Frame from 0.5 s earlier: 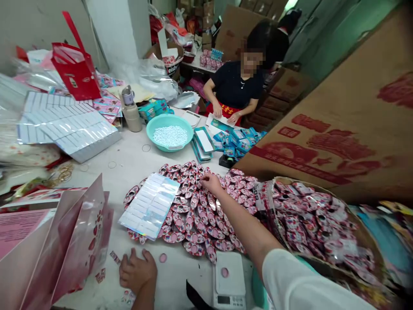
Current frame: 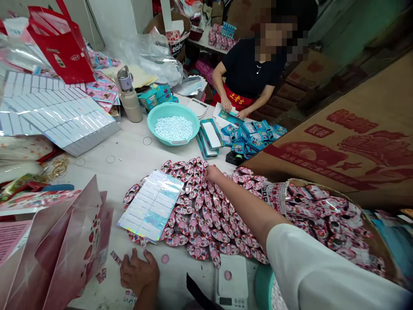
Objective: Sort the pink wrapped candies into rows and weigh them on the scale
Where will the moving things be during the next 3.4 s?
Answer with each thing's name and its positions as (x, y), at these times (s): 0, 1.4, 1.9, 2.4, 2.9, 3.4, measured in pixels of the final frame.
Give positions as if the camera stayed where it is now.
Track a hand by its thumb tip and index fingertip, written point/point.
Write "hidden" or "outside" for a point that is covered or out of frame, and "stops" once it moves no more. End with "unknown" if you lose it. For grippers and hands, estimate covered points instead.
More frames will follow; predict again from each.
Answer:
small round pink piece: (165, 258) (160, 265) hidden hidden hidden hidden
left hand: (146, 250)/(135, 248) (167, 267)/(165, 266) unknown
right hand: (205, 180)/(206, 177) (224, 276)/(224, 273) outside/(226, 282) (233, 304)/(227, 303) (242, 209)/(237, 208) (207, 167)/(207, 165)

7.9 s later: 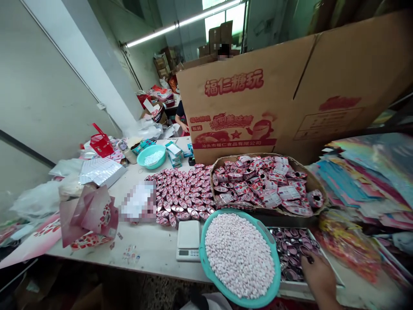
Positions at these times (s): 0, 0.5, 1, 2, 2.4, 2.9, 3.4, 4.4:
small pink wrapped candy: hidden hidden (163, 251) (156, 195) hidden hidden hidden (159, 212)
right hand: (305, 254)/(302, 250) (294, 242)/(294, 240) (168, 253)/(163, 253) (180, 233)/(180, 235) (175, 225)/(175, 227) (175, 239)/(173, 241) (181, 223)/(181, 225) (159, 217)/(157, 207)

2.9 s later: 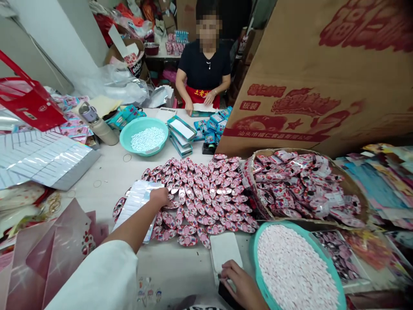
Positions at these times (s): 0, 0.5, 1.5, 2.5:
small pink wrapped candy: hidden hidden (197, 245) (165, 195)
left hand: (171, 205)/(166, 198) (172, 204)/(171, 199) (205, 247)/(202, 239) (166, 197)/(162, 196)
right hand: (225, 276)/(221, 279) (231, 254)/(230, 255) (201, 253)/(192, 236) (241, 264)/(238, 258)

